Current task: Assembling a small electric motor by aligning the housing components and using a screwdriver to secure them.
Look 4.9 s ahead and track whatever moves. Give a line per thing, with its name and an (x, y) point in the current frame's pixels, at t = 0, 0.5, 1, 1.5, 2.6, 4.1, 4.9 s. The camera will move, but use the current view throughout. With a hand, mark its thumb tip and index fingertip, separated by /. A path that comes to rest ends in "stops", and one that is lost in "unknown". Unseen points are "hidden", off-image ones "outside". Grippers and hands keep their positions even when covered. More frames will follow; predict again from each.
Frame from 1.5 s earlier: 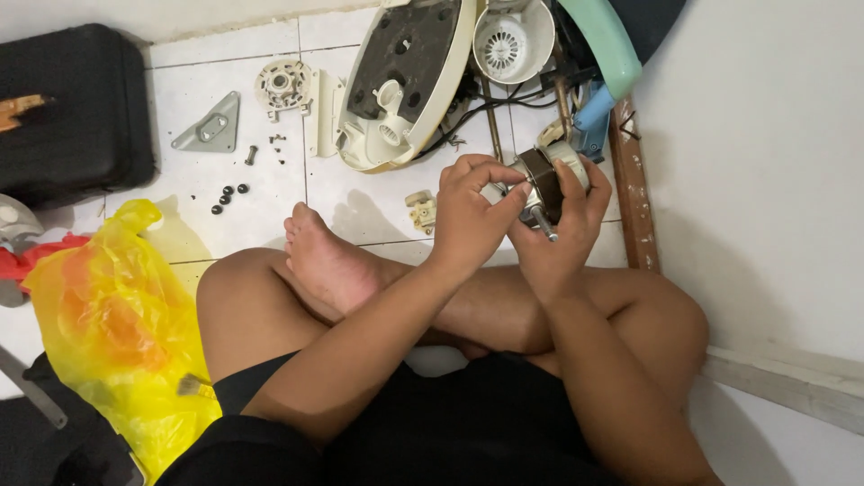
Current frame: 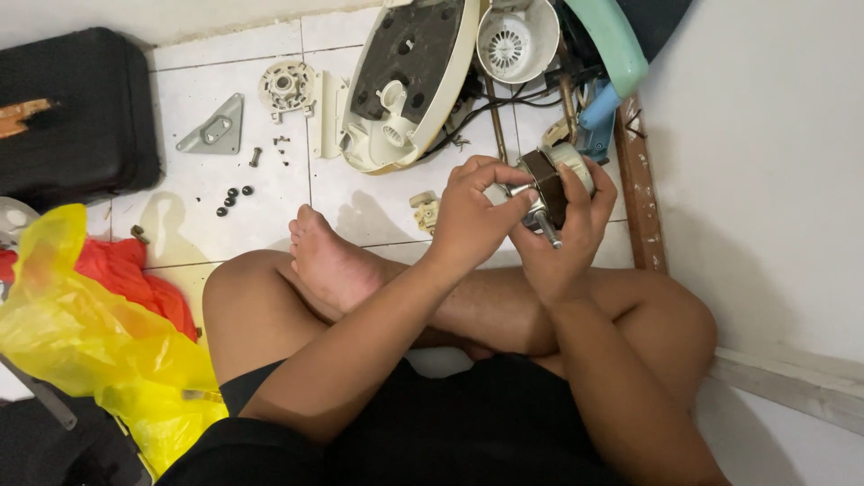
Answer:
metal electric motor with shaft: (551, 184) (547, 182) (693, 171) (655, 181) (630, 178) (595, 182) (604, 183)
left hand: (531, 195)/(530, 183) (511, 177)/(513, 167) (478, 175)/(484, 165) (459, 272)/(460, 256) (462, 238)/(472, 232) (487, 226)/(488, 218) (473, 226)/(477, 221)
right hand: (508, 192)/(558, 165) (502, 195)/(562, 159) (685, 195)/(755, 155) (651, 195)/(706, 162) (624, 189)/(677, 155) (566, 190)/(634, 153) (564, 192)/(639, 162)

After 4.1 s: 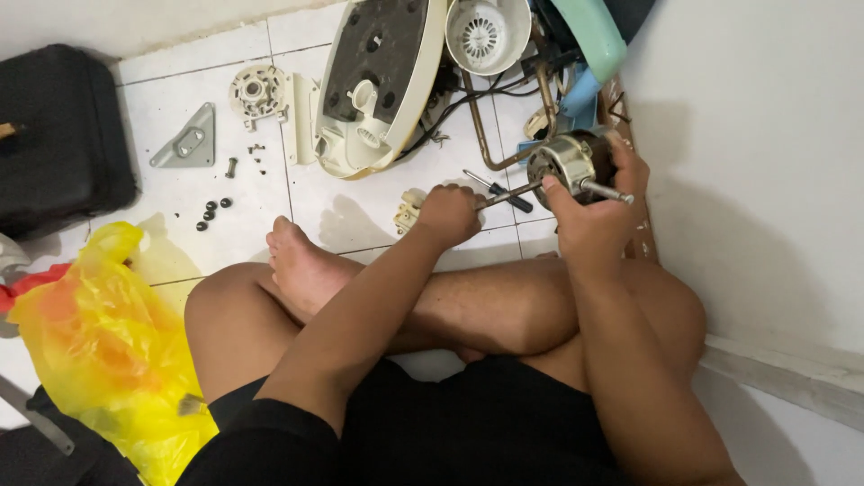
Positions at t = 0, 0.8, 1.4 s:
left hand: (473, 216)/(475, 209) (460, 217)/(464, 212) (436, 158)/(431, 157)

